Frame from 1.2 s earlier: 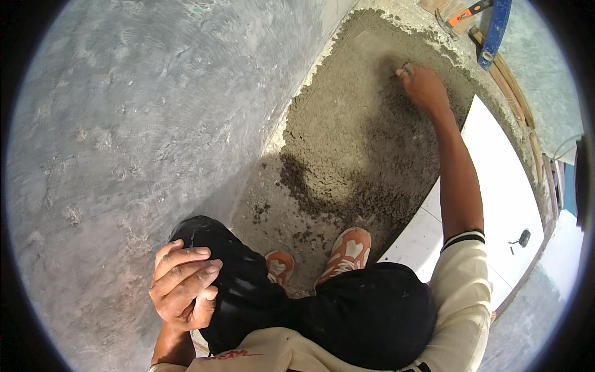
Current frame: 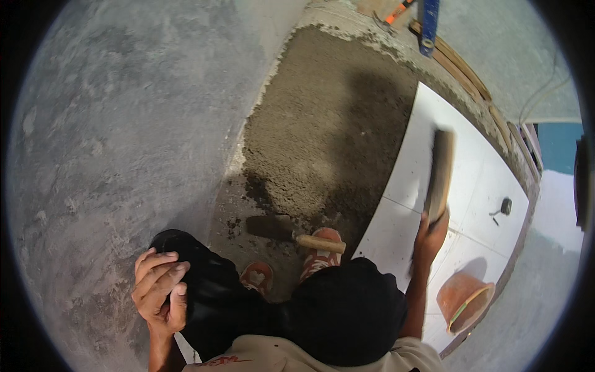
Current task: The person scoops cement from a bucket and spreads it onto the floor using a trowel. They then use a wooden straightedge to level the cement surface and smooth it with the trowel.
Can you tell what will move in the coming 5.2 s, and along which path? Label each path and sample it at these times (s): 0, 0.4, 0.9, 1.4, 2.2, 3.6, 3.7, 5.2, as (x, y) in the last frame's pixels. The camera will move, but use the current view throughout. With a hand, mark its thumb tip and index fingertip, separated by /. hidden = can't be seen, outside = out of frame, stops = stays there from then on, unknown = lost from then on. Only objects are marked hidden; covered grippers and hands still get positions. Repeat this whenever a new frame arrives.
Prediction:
wooden straightedge: (439, 191) (375, 58) (364, 60) (366, 60) (359, 76) (328, 134) stops
left hand: (184, 283)/(180, 270) (194, 286)/(191, 274) (196, 281)/(190, 270) (196, 282)/(191, 270) (197, 282)/(191, 268) (196, 293)/(189, 276) (195, 293)/(189, 276) (193, 288)/(189, 272)
right hand: (422, 214)/(439, 203) (368, 64)/(372, 46) (360, 67)/(360, 48) (363, 67)/(361, 47) (359, 87)/(357, 65) (338, 142)/(330, 123) stops

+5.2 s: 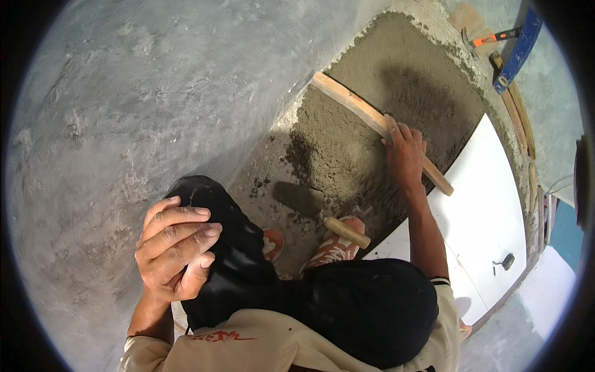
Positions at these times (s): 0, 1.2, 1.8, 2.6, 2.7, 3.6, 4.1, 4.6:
wooden straightedge: (387, 128) (376, 146) (391, 129) (356, 171) (360, 166) (417, 154) (392, 142) (374, 164)
left hand: (213, 255)/(212, 234) (214, 256)/(211, 235) (215, 257)/(210, 235) (212, 259)/(211, 239) (213, 259)/(212, 238) (208, 252)/(204, 228) (205, 251)/(202, 224) (199, 251)/(198, 220)
right hand: (393, 136)/(395, 114) (382, 156)/(383, 137) (393, 139)/(397, 116) (364, 177)/(360, 154) (367, 178)/(364, 154) (415, 171)/(430, 151) (387, 151)/(396, 131) (370, 173)/(376, 155)

